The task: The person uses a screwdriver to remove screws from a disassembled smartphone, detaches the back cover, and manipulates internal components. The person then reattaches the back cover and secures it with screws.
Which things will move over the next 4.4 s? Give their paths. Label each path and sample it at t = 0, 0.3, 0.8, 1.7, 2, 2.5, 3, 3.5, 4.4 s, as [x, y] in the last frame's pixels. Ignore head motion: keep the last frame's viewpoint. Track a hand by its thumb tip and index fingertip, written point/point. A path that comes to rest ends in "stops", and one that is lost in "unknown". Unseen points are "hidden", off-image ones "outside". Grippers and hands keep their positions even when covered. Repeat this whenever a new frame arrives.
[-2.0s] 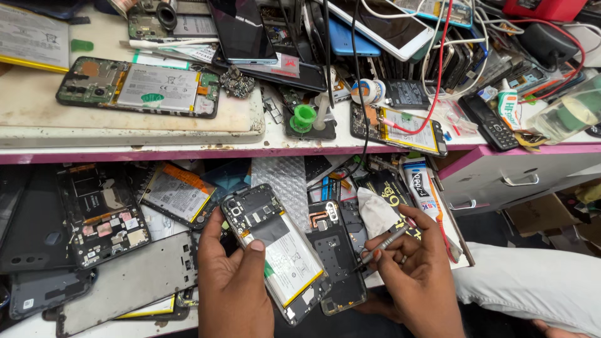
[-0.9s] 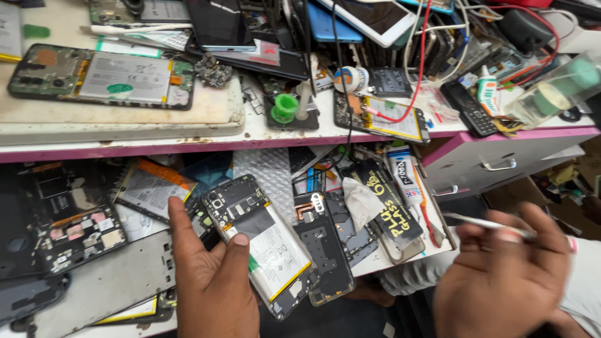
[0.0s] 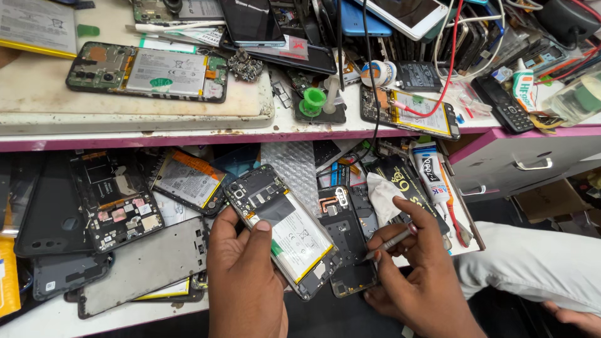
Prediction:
opened smartphone with exposed battery: [284, 232] [282, 227] [344, 270] [365, 287] [367, 287] [363, 284] [365, 283] [357, 287] [345, 283]
silver precision screwdriver with red cap: [390, 242] [395, 236] [459, 251] [414, 253] [414, 252] [422, 256] [411, 256] [398, 263] [390, 251]
left hand: [263, 219]/[253, 194] [262, 213]/[257, 190] [331, 255]/[328, 216] [352, 263]/[357, 239] [352, 262]/[357, 241] [342, 260]/[351, 241] [345, 265]/[351, 242] [338, 263]/[341, 242] [335, 265]/[332, 243]
right hand: [378, 259]/[396, 202] [387, 250]/[407, 195] [431, 247]/[506, 208] [394, 250]/[456, 214] [393, 254]/[456, 216] [401, 254]/[467, 220] [390, 253]/[456, 217] [372, 262]/[420, 224] [374, 246]/[393, 234]

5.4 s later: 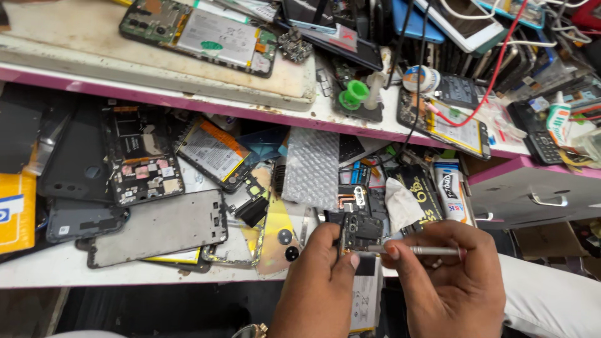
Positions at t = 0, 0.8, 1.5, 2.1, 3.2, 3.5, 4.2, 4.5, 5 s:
opened smartphone with exposed battery: [364, 276] [305, 222] [338, 251] [358, 257] [363, 262] [363, 263] [357, 271] [355, 272] [350, 272]
silver precision screwdriver with red cap: [416, 250] [420, 242] [457, 253] [466, 263] [445, 252] [437, 247] [424, 244] [426, 249] [416, 247]
left hand: [355, 254]/[349, 232] [300, 197]/[249, 148] [349, 250]/[349, 233] [382, 271]/[378, 262] [364, 267]/[321, 180] [360, 266]/[330, 188] [350, 273]/[358, 222] [352, 273]/[355, 222] [344, 272]/[345, 225]
right hand: [401, 246]/[432, 231] [407, 236]/[423, 220] [451, 242]/[480, 228] [466, 246]/[504, 232] [429, 253]/[488, 226] [417, 250]/[466, 222] [417, 244]/[436, 233] [408, 245]/[431, 234] [401, 250]/[421, 235]

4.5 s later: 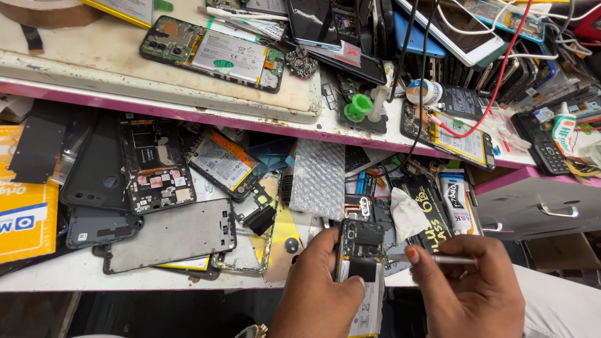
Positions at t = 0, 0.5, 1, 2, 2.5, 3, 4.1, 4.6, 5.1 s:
opened smartphone with exposed battery: [362, 281] [358, 281] [360, 277] [364, 280] [362, 279] [361, 279] [356, 283] [356, 284] [344, 256]
silver precision screwdriver with red cap: [432, 258] [422, 256] [421, 249] [429, 264] [425, 263] [421, 263] [409, 261] [402, 258] [443, 247]
left hand: [359, 281]/[362, 231] [351, 281]/[352, 234] [356, 269]/[353, 237] [367, 257]/[358, 226] [365, 262]/[357, 229] [364, 261]/[355, 227] [355, 267]/[345, 238] [355, 267]/[343, 237] [345, 242]/[336, 213]
right hand: [414, 254]/[437, 243] [408, 259]/[427, 244] [408, 254]/[427, 237] [413, 265]/[443, 241] [409, 267]/[440, 241] [405, 268]/[437, 239] [390, 262]/[407, 245] [390, 261]/[403, 240] [427, 238]/[456, 222]

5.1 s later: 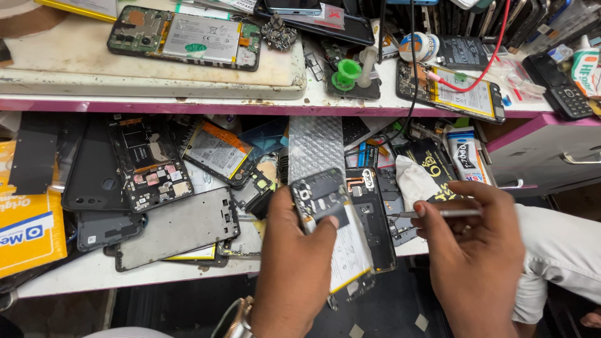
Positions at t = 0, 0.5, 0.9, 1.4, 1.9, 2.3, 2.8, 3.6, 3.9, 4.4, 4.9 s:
opened smartphone with exposed battery: [334, 235] [325, 230] [335, 239] [335, 241] [335, 242] [335, 243] [348, 252] [343, 246] [344, 246] [351, 247] [373, 272]
silver precision screwdriver with red cap: [439, 213] [422, 211] [429, 210] [423, 212] [421, 213] [423, 213] [449, 232] [444, 232] [438, 229] [431, 233] [433, 239]
left hand: [333, 220]/[323, 191] [321, 215]/[275, 162] [341, 227]/[338, 195] [347, 226]/[344, 200] [349, 231]/[345, 199] [348, 232]/[344, 200] [370, 238]/[365, 215] [365, 237]/[362, 224] [365, 240]/[362, 224] [372, 251]/[364, 204] [361, 245]/[354, 211]
right hand: [422, 206]/[452, 185] [404, 209]/[421, 189] [409, 207]/[430, 185] [405, 210]/[425, 187] [401, 211]/[422, 188] [404, 212]/[425, 189] [431, 221]/[467, 199] [429, 223]/[467, 199] [425, 224]/[467, 193] [414, 239]/[473, 187] [410, 238]/[483, 193]

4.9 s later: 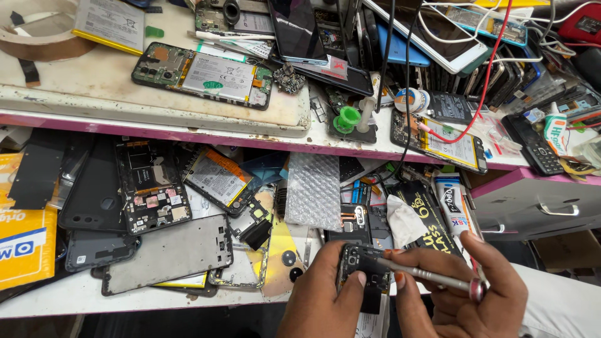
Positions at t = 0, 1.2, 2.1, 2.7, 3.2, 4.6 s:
opened smartphone with exposed battery: [368, 305] [366, 317] [363, 323] [329, 270] [312, 250] [356, 287]
silver precision screwdriver with red cap: [427, 276] [416, 272] [407, 263] [437, 252] [402, 253] [443, 271]
left hand: [358, 277]/[352, 244] [364, 298]/[352, 269] [359, 294]/[350, 261] [319, 231]/[313, 211] [313, 232]/[292, 193] [371, 276]/[368, 271]
right hand: [406, 273]/[471, 237] [395, 268]/[420, 244] [392, 269]/[417, 231] [421, 249]/[453, 219] [390, 254]/[407, 223] [430, 261]/[475, 237]

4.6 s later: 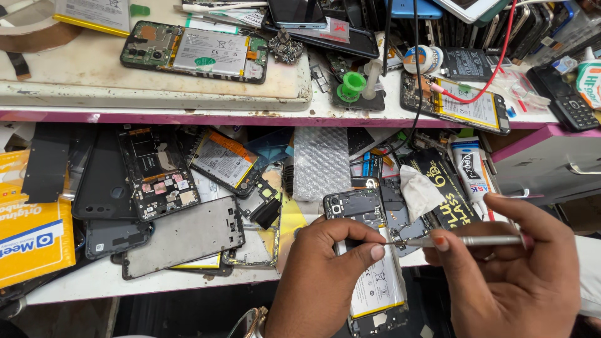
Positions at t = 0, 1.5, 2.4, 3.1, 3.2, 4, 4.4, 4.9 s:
opened smartphone with exposed battery: [367, 263] [374, 277] [371, 281] [369, 284] [369, 281] [371, 285] [371, 287] [322, 238]
silver precision screwdriver with red cap: [462, 241] [453, 227] [444, 229] [435, 226] [437, 225] [445, 225] [434, 228] [433, 227]
left hand: [383, 250]/[380, 245] [377, 269]/[361, 206] [374, 270]/[360, 209] [371, 271]/[360, 215] [372, 270]/[363, 214] [375, 275]/[366, 218] [376, 275]/[366, 219] [320, 221]/[276, 159]
right hand: [446, 232]/[498, 202] [436, 228]/[473, 205] [434, 228]/[456, 216] [422, 228]/[445, 213] [423, 223]/[448, 212] [422, 223]/[454, 207] [415, 224]/[446, 203] [417, 230]/[442, 193]

